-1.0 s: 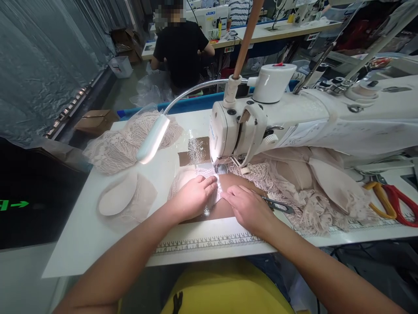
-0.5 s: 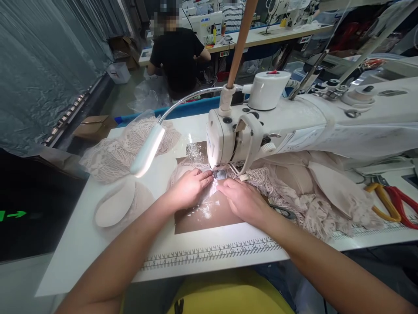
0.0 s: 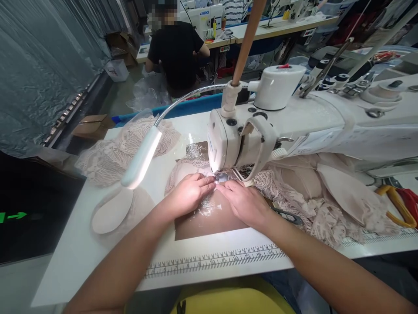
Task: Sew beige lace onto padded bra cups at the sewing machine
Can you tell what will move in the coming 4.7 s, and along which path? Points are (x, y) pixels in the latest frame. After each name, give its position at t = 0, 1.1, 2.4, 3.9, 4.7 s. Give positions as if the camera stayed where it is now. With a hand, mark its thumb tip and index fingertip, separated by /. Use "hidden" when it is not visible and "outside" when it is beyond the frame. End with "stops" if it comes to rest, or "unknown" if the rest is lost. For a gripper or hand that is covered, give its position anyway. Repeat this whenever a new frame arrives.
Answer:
beige padded bra cup with lace: (189, 176) (203, 206) (200, 198) (195, 182) (197, 186)
left hand: (206, 191)/(217, 185) (207, 194)/(203, 194) (207, 192)/(209, 184) (210, 192)/(217, 182) (208, 228)/(207, 230)
right hand: (230, 193)/(218, 187) (231, 190)/(221, 187) (221, 212)/(218, 211) (227, 192)/(218, 187) (227, 199)/(217, 198)

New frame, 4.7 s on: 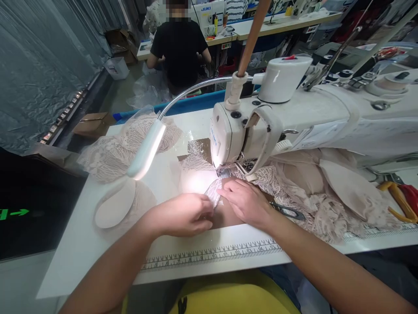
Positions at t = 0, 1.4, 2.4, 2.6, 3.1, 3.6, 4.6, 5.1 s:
beige padded bra cup with lace: (199, 181) (196, 179) (192, 178) (192, 177) (190, 176) (186, 166) (171, 170) (171, 170)
beige padded bra cup with lace: (121, 207) (121, 207) (121, 207) (121, 207) (121, 207) (121, 207) (119, 215) (192, 266)
left hand: (210, 222)/(210, 225) (215, 196)/(219, 184) (216, 195)/(220, 189) (217, 194)/(220, 188) (217, 197)/(221, 192) (211, 183)/(215, 176) (115, 199)/(107, 198) (186, 231)/(195, 208)
right hand: (228, 194)/(219, 194) (231, 194)/(219, 191) (230, 191)/(219, 187) (230, 191)/(219, 185) (231, 192)/(220, 189) (229, 188)/(218, 181) (229, 190)/(218, 184) (229, 195)/(222, 194)

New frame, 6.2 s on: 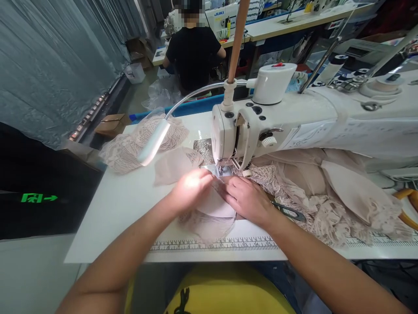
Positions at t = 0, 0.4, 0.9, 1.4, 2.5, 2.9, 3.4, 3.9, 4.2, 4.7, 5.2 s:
beige padded bra cup with lace: (209, 208) (212, 205) (211, 201) (207, 196) (203, 191) (202, 189) (202, 185) (200, 180) (200, 177) stops
left hand: (210, 183)/(216, 180) (217, 191)/(221, 181) (218, 190)/(222, 175) (216, 190)/(222, 184) (213, 190)/(225, 185) (212, 187)/(223, 179) (212, 185)/(223, 179) (215, 183)/(220, 173) (212, 186)/(220, 177) (211, 188)/(221, 180) (215, 189)/(222, 182)
right hand: (225, 192)/(225, 193) (226, 191)/(221, 180) (226, 187)/(223, 178) (235, 185)/(225, 182) (232, 185)/(221, 181) (230, 184)/(222, 181) (230, 183)/(223, 182) (230, 184)/(221, 180) (230, 187)/(220, 184) (232, 187)/(223, 186) (232, 189)/(223, 189)

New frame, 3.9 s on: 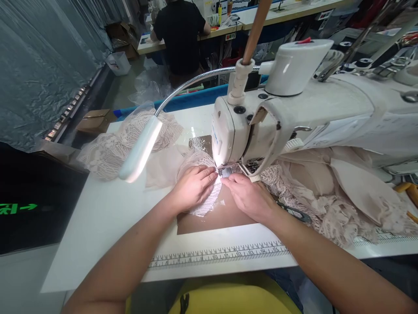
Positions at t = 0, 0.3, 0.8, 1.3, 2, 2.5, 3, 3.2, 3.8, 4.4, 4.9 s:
beige padded bra cup with lace: (199, 184) (198, 181) (198, 180) (200, 179) (199, 178) (198, 177) (198, 177) stops
left hand: (215, 186)/(220, 175) (212, 190)/(220, 179) (211, 192)/(221, 182) (216, 193)/(222, 184) (219, 197)/(224, 182) (221, 201)/(224, 188) (216, 194)/(213, 197) (215, 193)/(212, 197) (217, 202)/(221, 199) (216, 196)/(223, 190) (215, 189)/(221, 179)
right hand: (232, 186)/(221, 182) (231, 190)/(220, 187) (234, 190)/(223, 188) (234, 192)/(224, 192) (235, 189)/(225, 187) (234, 200)/(222, 199) (236, 198)/(223, 198) (231, 202)/(221, 201) (233, 207)/(221, 204) (235, 202)/(225, 201) (237, 199)/(225, 197)

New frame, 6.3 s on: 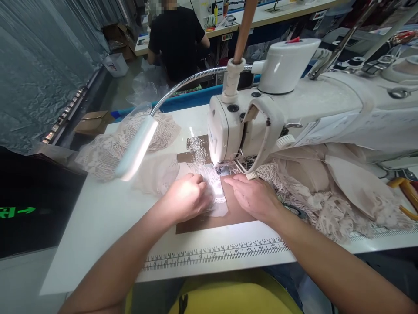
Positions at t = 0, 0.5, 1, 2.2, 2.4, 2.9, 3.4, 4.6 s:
beige padded bra cup with lace: (202, 189) (200, 190) (200, 187) (196, 178) (195, 175) (190, 173) (197, 202) (199, 226)
black thread snips: (291, 211) (291, 211) (291, 211) (291, 211) (291, 211) (291, 211) (269, 198) (232, 192)
left hand: (212, 197)/(205, 193) (217, 197)/(221, 184) (217, 193)/(221, 184) (210, 184)/(218, 174) (206, 180)/(214, 170) (210, 182)/(209, 168) (206, 220)/(213, 222) (203, 198)/(209, 192)
right hand: (237, 186)/(224, 181) (231, 192)/(221, 192) (232, 194)/(223, 193) (232, 192)/(221, 189) (230, 189)/(218, 182) (229, 188)/(217, 180) (283, 205)/(264, 195) (220, 196)/(208, 187)

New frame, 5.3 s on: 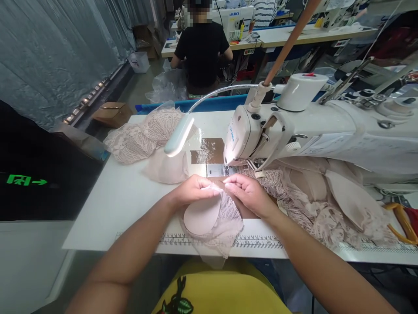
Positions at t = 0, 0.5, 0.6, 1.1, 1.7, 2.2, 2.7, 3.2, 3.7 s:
beige padded bra cup with lace: (210, 218) (217, 208) (218, 208) (213, 203) (211, 190) (210, 186) (207, 181) (206, 178) (206, 177)
black thread snips: (242, 187) (247, 191) (249, 191) (236, 196) (234, 192) (235, 195) (234, 194) (235, 199) (234, 194)
left hand: (220, 193)/(216, 199) (213, 181)/(216, 172) (216, 188)/(217, 177) (211, 198)/(224, 183) (222, 189)/(225, 171) (217, 186)/(226, 172) (214, 184)/(225, 173) stops
right hand: (226, 185)/(224, 187) (234, 192)/(236, 195) (236, 190)/(238, 193) (239, 193)/(227, 187) (236, 191)/(227, 178) (241, 191)/(227, 182) (236, 191)/(227, 179) (241, 194)/(227, 185) (242, 192)/(228, 178)

